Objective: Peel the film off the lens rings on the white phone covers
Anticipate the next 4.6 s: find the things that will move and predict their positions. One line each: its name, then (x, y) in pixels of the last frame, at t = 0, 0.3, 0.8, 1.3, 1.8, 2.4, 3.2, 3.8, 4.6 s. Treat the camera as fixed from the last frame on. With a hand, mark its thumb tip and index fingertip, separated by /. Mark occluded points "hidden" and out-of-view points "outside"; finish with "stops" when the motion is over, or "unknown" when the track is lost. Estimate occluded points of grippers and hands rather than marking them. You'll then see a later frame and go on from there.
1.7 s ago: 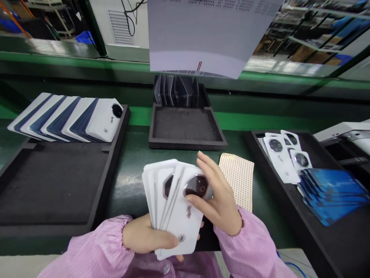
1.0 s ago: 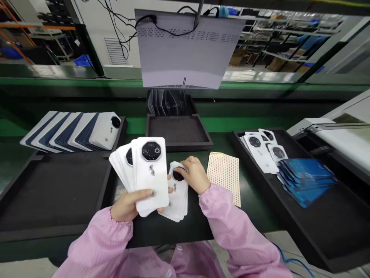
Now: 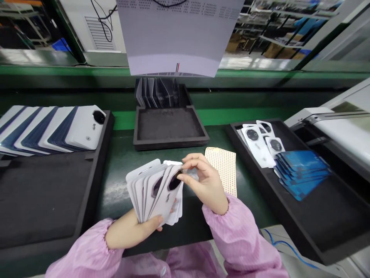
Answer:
stack of white phone covers: (154, 193) (155, 192) (148, 196) (149, 197) (149, 197) (151, 200) (152, 202) (153, 202) (143, 187)
white phone cover: (166, 196) (168, 194) (161, 200) (161, 201) (161, 201) (164, 203) (166, 206) (165, 205) (182, 172)
left hand: (163, 216)/(165, 222) (163, 216)/(167, 219) (158, 223)/(169, 223) (158, 222)/(171, 219) (158, 224)/(169, 220) (161, 226)/(176, 216) (166, 228)/(175, 234) (164, 228)/(177, 219) (156, 211)/(166, 191)
right hand: (179, 174)/(182, 171) (179, 174)/(184, 175) (175, 212)/(169, 213) (175, 213)/(169, 214) (174, 212)/(167, 210) (177, 205)/(169, 199) (173, 204)/(167, 204) (174, 200)/(168, 193) (203, 157)/(204, 152)

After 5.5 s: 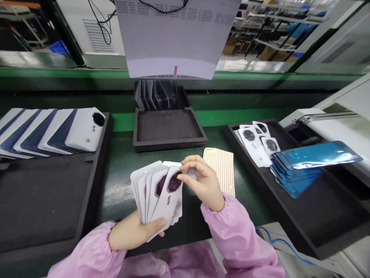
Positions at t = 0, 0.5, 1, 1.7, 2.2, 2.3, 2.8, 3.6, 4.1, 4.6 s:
stack of white phone covers: (156, 197) (156, 201) (153, 200) (153, 199) (154, 200) (154, 200) (155, 204) (159, 206) (162, 202) (157, 204)
white phone cover: (166, 202) (167, 204) (164, 204) (164, 203) (164, 204) (164, 203) (196, 167) (178, 207) (178, 207) hidden
left hand: (169, 219)/(172, 221) (167, 224)/(177, 211) (163, 224)/(175, 218) (164, 224)/(176, 218) (163, 225)/(173, 221) (164, 225)/(174, 222) (166, 232)/(180, 212) (171, 231)/(179, 219) (172, 224)/(176, 216) (170, 228)/(178, 221)
right hand: (178, 175)/(181, 170) (178, 186)/(177, 191) (176, 208)/(170, 207) (175, 213)/(170, 209) (175, 210)/(169, 209) (175, 210)/(169, 209) (214, 156)/(215, 152) (172, 181)/(174, 174) (173, 182)/(176, 176) (175, 204)/(169, 205)

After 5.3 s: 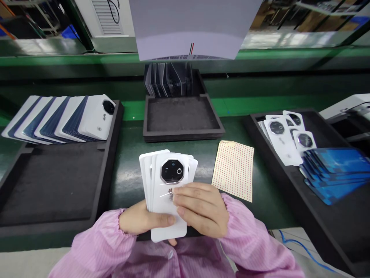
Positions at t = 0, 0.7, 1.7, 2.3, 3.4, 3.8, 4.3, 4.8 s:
stack of white phone covers: (165, 195) (168, 197) (167, 195) (169, 194) (160, 193) (160, 193) (145, 184) (158, 190)
white phone cover: (171, 197) (173, 199) (188, 201) (188, 201) hidden hidden hidden hidden
white phone cover: hidden hidden (174, 198) (174, 199) (169, 195) (170, 195) (228, 157) (189, 172)
white phone cover: hidden hidden hidden hidden hidden hidden (149, 184) (161, 190)
left hand: (180, 220)/(185, 223) (179, 227)/(190, 209) (177, 216)/(185, 205) (177, 214)/(183, 206) (173, 215)/(181, 214) (174, 218)/(185, 211) (164, 208)/(173, 185) (171, 204)/(179, 206)
right hand: (182, 215)/(179, 214) (175, 187)/(188, 156) (186, 173)/(188, 164) (188, 172)/(192, 167) (185, 213)/(179, 212) (185, 200)/(181, 194) (243, 149)/(245, 146) (191, 171)/(193, 163)

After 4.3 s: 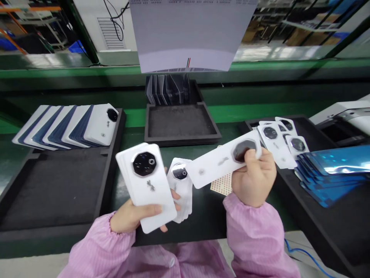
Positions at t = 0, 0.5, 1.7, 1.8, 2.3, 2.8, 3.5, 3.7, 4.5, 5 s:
stack of white phone covers: (147, 186) (159, 192) (163, 196) (163, 196) (167, 200) (150, 181) (169, 190) (172, 191) (161, 187) (166, 191)
white phone cover: (224, 160) (188, 174) (188, 174) (188, 174) (188, 174) (188, 174) hidden hidden hidden hidden
white phone cover: (150, 187) (162, 193) (166, 197) (166, 197) (171, 201) (214, 164) (186, 206) stops
white phone cover: hidden hidden hidden hidden hidden (160, 180) (179, 192) (180, 192) (171, 188) (178, 193)
left hand: (165, 208)/(174, 187) (171, 205)/(180, 208) (175, 214)/(183, 213) (174, 215)/(183, 212) (177, 223)/(186, 220) (162, 199)/(173, 190) (177, 211)/(181, 209) (176, 211)/(179, 207) (173, 208)/(182, 207) (176, 218)/(187, 209)
right hand: (237, 152)/(239, 149) (190, 173)/(191, 166) (181, 216)/(173, 213) (179, 215)/(173, 211) (178, 188)/(183, 168) (229, 153)/(231, 149) (192, 169)/(194, 164) (194, 170)/(197, 168) (181, 194)/(176, 193) (188, 175)/(194, 155)

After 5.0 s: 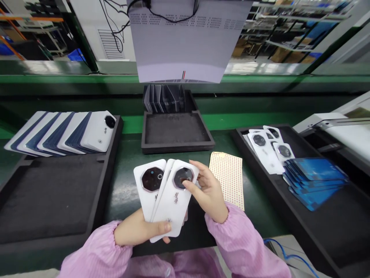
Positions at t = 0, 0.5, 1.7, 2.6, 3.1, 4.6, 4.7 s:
stack of white phone covers: (164, 198) (135, 178) (167, 197) (158, 193) (158, 194) (173, 206) (173, 205)
white phone cover: (175, 199) (190, 184) (182, 213) hidden hidden hidden hidden
white phone cover: hidden (145, 174) (178, 198) (172, 193) (173, 193) (173, 175) (173, 175)
left hand: (173, 224)/(183, 215) (150, 189)/(158, 177) (169, 215)/(170, 227) (168, 210)/(178, 215) (169, 211)/(178, 216) (181, 232)/(184, 232) (181, 232)/(185, 231)
right hand: (185, 181)/(190, 162) (199, 168)/(203, 159) (193, 176)/(196, 179) (186, 204)/(179, 202) (186, 203)/(180, 202) (183, 185)/(185, 182) (183, 185)/(188, 187)

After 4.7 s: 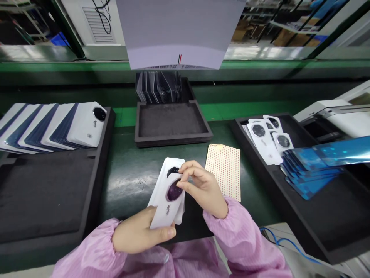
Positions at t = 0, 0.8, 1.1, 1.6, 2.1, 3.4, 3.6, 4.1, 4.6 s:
stack of white phone covers: (166, 202) (161, 203) (161, 203) (173, 195) (172, 194) (161, 207) (165, 210) (134, 246) outside
left hand: (175, 230)/(179, 227) (172, 224)/(183, 226) (173, 225)/(185, 226) (163, 213)/(163, 194) (171, 223)/(161, 192) (149, 217)/(130, 193) (147, 221)/(141, 206) (114, 277)/(114, 251) outside
right hand: (177, 181)/(182, 183) (178, 220)/(167, 216) (178, 218)/(166, 215) (179, 177)/(181, 167) (173, 182)/(174, 161) (173, 216)/(179, 192) (173, 217)/(178, 195) (139, 257)/(139, 231) (53, 249)/(40, 207)

